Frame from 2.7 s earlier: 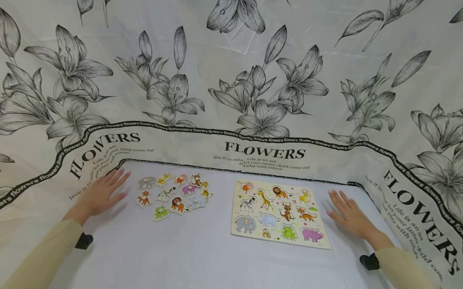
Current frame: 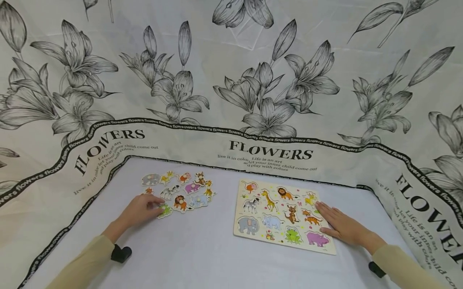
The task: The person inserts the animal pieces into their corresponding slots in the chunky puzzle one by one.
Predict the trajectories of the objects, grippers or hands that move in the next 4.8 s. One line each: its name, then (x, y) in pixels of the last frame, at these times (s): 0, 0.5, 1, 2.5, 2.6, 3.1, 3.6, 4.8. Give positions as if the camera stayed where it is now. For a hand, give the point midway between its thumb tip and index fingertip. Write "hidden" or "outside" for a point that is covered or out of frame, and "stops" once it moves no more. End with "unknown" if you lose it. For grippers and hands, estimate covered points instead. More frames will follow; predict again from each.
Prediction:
green frog puzzle piece: (164, 210) (166, 211) (166, 211) (186, 203) (188, 203) (205, 203) (219, 207) (248, 211)
left hand: (172, 206) (173, 208) (173, 209) (193, 200) (196, 200) (212, 201) (226, 203) (255, 208)

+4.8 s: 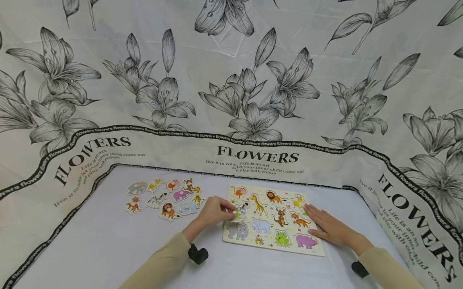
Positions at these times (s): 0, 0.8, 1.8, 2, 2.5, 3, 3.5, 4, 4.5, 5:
green frog puzzle piece: (237, 215) (253, 223) (276, 233) (278, 235) (282, 238) stops
left hand: (243, 213) (260, 219) (281, 227) (283, 228) (287, 232) (291, 235) (292, 236) (290, 237) (289, 238) (280, 231)

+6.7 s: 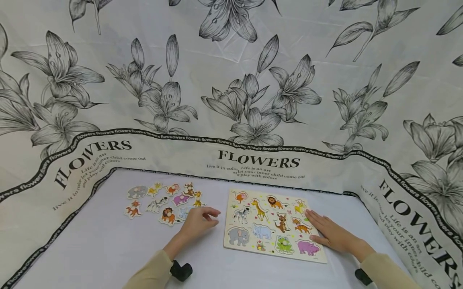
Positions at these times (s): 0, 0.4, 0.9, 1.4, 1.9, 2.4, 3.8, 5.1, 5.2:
left hand: (226, 217) (213, 214) (200, 209) (185, 205) (172, 197) (162, 190) (145, 187) (144, 191) (144, 191)

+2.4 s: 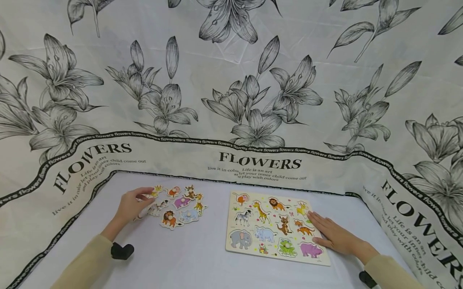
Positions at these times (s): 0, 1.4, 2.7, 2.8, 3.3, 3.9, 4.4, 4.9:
left hand: (162, 193) (145, 190) (144, 193) (144, 194) (144, 194) (144, 194) (144, 193) (148, 192)

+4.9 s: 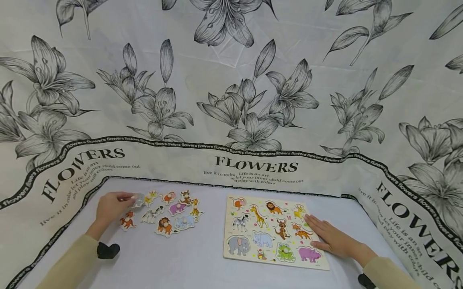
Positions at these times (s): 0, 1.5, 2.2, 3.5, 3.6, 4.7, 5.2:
gray elephant puzzle piece: (137, 200) (157, 208) (169, 212) (192, 219) (194, 219) (212, 228) (221, 230)
left hand: (142, 198) (162, 204) (174, 207) (198, 214) (201, 215) (218, 223) (226, 225)

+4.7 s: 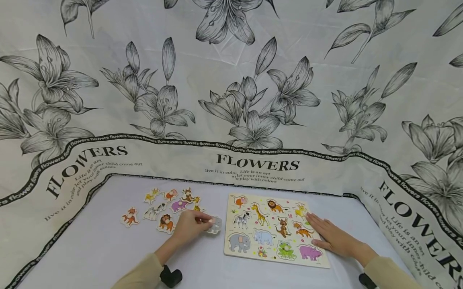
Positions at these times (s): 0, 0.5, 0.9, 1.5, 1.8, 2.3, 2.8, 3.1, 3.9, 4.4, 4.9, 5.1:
gray elephant puzzle piece: (213, 226) (222, 227) (227, 229) (234, 234) (236, 237) (239, 241) stops
left hand: (220, 220) (227, 222) (232, 224) (240, 228) (242, 232) (245, 235) (248, 237) (248, 237) (248, 238) (246, 238) (239, 232) (234, 229)

